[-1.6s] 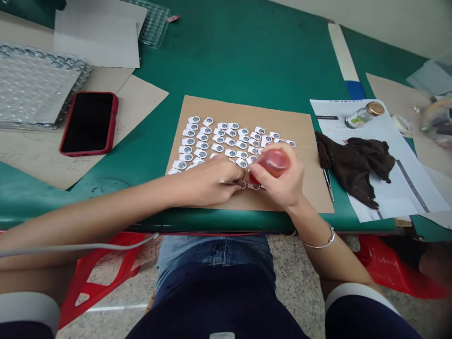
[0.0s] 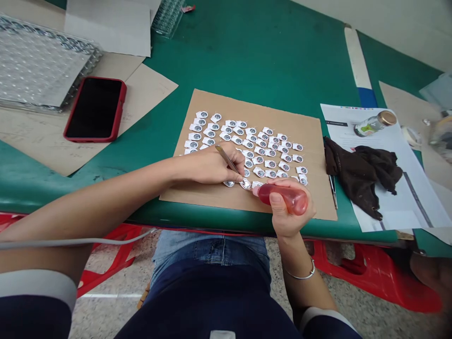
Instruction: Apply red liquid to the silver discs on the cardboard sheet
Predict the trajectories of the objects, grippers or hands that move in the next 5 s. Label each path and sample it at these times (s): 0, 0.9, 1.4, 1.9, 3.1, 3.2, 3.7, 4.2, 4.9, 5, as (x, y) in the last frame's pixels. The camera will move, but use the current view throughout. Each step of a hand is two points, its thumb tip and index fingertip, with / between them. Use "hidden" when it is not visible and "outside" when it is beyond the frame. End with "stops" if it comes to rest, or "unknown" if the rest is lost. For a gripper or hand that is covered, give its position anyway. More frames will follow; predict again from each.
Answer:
red squeeze bottle: (282, 197) (284, 196) (286, 195) (288, 194) (306, 138) (306, 137) (286, 143) (272, 149) stops
metal tweezers: (229, 161) (228, 161) (228, 161) (228, 160) (219, 176) (219, 176) (221, 200) (225, 212) stops
left hand: (241, 180)/(241, 181) (241, 180)/(241, 181) (242, 180)/(241, 181) (242, 180)/(240, 181) (239, 175)/(238, 178) (240, 175)/(238, 178) (238, 184)/(234, 188) (238, 189)/(235, 194) stops
right hand: (269, 194)/(279, 185) (273, 192)/(281, 185) (275, 191)/(284, 184) (276, 189)/(285, 182) (312, 122)/(296, 132) (311, 123)/(297, 132) (277, 136)/(275, 141) (255, 147)/(260, 148) (256, 145)/(261, 145) (257, 145)/(262, 145)

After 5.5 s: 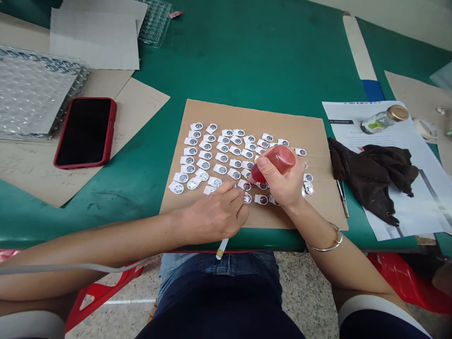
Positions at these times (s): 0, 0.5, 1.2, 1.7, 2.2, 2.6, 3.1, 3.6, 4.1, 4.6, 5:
red squeeze bottle: (274, 162) (276, 161) (280, 162) (279, 165) (298, 202) (286, 200) (282, 198) (285, 197) (288, 195) stops
metal tweezers: (227, 235) (226, 234) (225, 233) (226, 228) (225, 174) (222, 173) stops
left hand: (241, 207)/(236, 212) (242, 205)/(236, 213) (240, 207)/(235, 211) (241, 205)/(235, 210) (237, 185)/(239, 189) stops
right hand: (256, 161)/(261, 160) (260, 158)/(264, 156) (260, 160)/(268, 158) (257, 165)/(267, 162) (284, 197)/(295, 180) (267, 197)/(279, 185) (265, 196)/(276, 184) (270, 194)/(279, 184) (273, 191)/(281, 183) stops

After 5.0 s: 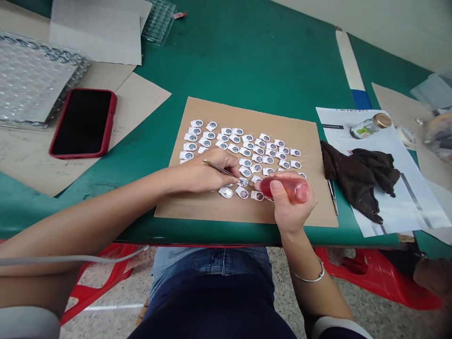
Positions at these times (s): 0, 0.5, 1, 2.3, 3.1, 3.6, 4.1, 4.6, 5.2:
red squeeze bottle: (284, 188) (284, 187) (284, 186) (311, 140) (277, 151) stops
metal tweezers: (220, 169) (219, 169) (220, 169) (226, 182) (227, 206) (227, 210) stops
left hand: (234, 180)/(236, 184) (234, 180)/(236, 184) (235, 180)/(236, 184) (242, 178)/(244, 180) (241, 184)/(237, 191) stops
right hand: (271, 183)/(279, 177) (271, 182)/(279, 175) (270, 182)/(279, 175) (308, 126)/(300, 135) (261, 148)/(265, 148) (257, 150)/(262, 149) (258, 148)/(262, 148) stops

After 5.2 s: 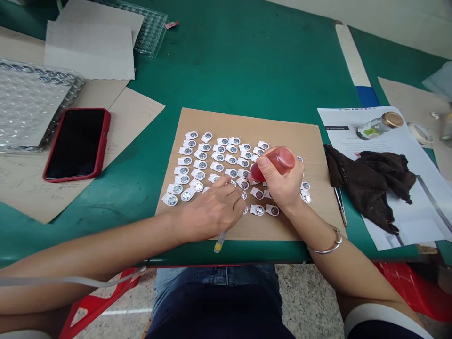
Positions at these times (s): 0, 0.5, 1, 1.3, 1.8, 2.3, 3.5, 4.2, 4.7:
red squeeze bottle: (274, 164) (276, 163) (277, 165) (276, 166) (274, 167) (288, 190) (279, 187) (282, 184) (282, 184)
metal tweezers: (225, 231) (223, 227) (221, 215) (221, 215) (233, 167) (229, 161) (227, 160) stops
left hand: (239, 203)/(235, 209) (237, 201)/(234, 209) (233, 197)/(234, 205) (233, 198)/(234, 206) (243, 182)/(243, 188) (240, 183)/(240, 181) stops
right hand: (258, 161)/(262, 160) (259, 161)/(264, 159) (258, 162)/(266, 160) (256, 165)/(265, 163) (255, 169)/(266, 164) (270, 190)/(277, 176) (262, 186)/(267, 178) (266, 182)/(270, 176) (266, 183)/(270, 176)

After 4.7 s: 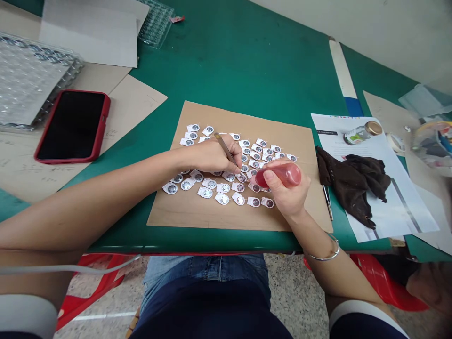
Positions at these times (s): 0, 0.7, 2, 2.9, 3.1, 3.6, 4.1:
red squeeze bottle: (279, 175) (280, 173) (301, 138) (276, 150) (273, 150) stops
metal tweezers: (227, 150) (227, 150) (223, 175) (231, 204) (232, 208) stops
left hand: (240, 174)/(238, 172) (241, 174)/(239, 172) (240, 171)/(240, 173) (241, 180)/(236, 189) stops
right hand: (264, 174)/(268, 168) (266, 172)/(270, 166) (295, 129)/(290, 133) (259, 147)/(265, 146) (256, 148)/(263, 147) stops

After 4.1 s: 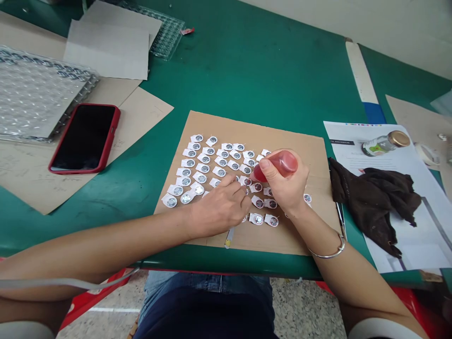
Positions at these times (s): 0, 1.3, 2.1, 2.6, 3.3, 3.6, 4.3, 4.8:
red squeeze bottle: (276, 167) (277, 167) (292, 176) (288, 176) (286, 181) stops
metal tweezers: (232, 227) (231, 212) (224, 175) stops
left hand: (245, 198)/(239, 205) (242, 194)/(238, 201) (242, 184)/(242, 185) stops
right hand: (259, 163)/(267, 160) (254, 168)/(268, 162) (274, 172)/(280, 169) (270, 172)/(277, 169) (266, 178)/(274, 173) stops

